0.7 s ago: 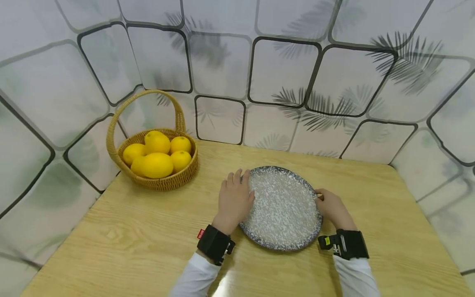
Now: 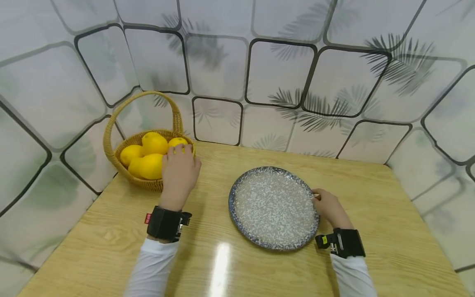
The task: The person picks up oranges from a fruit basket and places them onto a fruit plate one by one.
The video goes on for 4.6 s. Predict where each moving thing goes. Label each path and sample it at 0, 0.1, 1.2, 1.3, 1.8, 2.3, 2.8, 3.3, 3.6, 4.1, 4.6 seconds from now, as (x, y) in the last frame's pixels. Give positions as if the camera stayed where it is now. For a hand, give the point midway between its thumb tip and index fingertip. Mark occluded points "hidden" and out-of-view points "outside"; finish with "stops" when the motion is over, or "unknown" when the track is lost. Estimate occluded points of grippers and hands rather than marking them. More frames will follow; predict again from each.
large yellow lemon: (152, 166) (153, 165) (158, 162) (159, 162) (175, 158) (205, 155) (247, 155) (264, 171) (269, 172) stops
left hand: (194, 153) (178, 153) (160, 160) (161, 159) (177, 154) (211, 152) (250, 153) (266, 166) (270, 167) (268, 169) (266, 169)

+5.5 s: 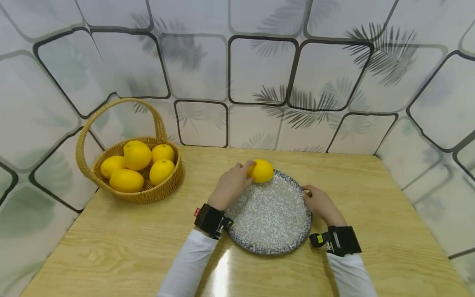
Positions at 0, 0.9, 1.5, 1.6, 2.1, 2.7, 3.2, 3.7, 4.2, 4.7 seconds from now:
left hand: (254, 171) (243, 163) (192, 152) (180, 153) (160, 163) (161, 161) (162, 160) (162, 161) (157, 161) (159, 159)

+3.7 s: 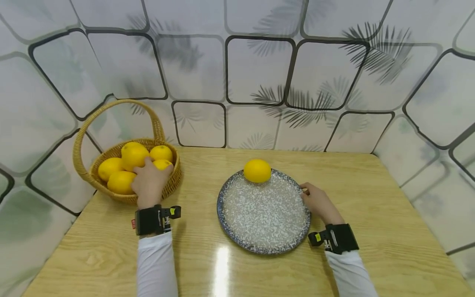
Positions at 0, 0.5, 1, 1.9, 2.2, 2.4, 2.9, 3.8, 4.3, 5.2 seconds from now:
yellow lemon: (160, 169) (159, 168) (159, 166) (175, 155) (184, 156) (194, 157) (223, 165) (237, 185) stops
left hand: (160, 162) (155, 162) (157, 160) (175, 151) (186, 151) (197, 153) (226, 163) (239, 178) stops

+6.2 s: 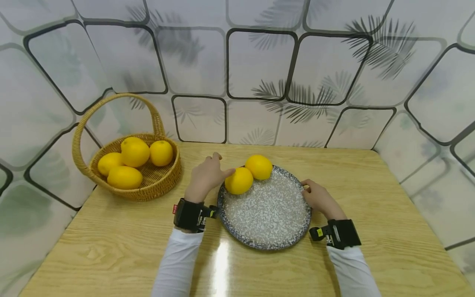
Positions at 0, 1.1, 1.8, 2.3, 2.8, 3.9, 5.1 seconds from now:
yellow lemon: (125, 177) (125, 177) (125, 177) hidden hidden (147, 174) (153, 174)
left hand: (227, 165) (188, 153) (142, 155) (132, 160) (132, 162) (151, 170) (153, 167)

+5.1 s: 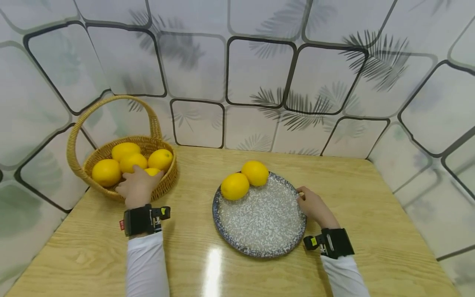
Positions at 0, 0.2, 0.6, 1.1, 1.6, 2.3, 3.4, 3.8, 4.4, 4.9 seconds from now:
yellow lemon: (149, 177) (149, 177) (149, 175) (150, 173) (151, 169) (160, 162) (213, 160) (239, 167) (263, 179) (277, 188)
left hand: (149, 170) (149, 170) (149, 169) (149, 166) (150, 162) (160, 154) (216, 153) (242, 163) (267, 177) (281, 187)

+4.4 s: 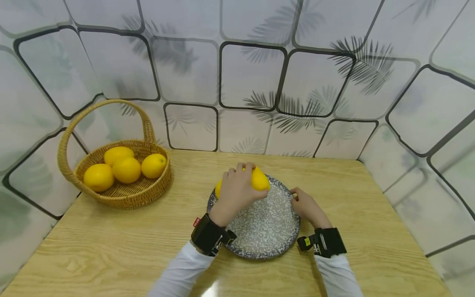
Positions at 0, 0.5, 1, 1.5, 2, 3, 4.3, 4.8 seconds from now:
yellow lemon: (257, 181) (271, 189) (271, 193) (273, 194) (276, 189) stops
left hand: (260, 179) (274, 188) (275, 192) (275, 194) (274, 195) (272, 193) (201, 150) (162, 154)

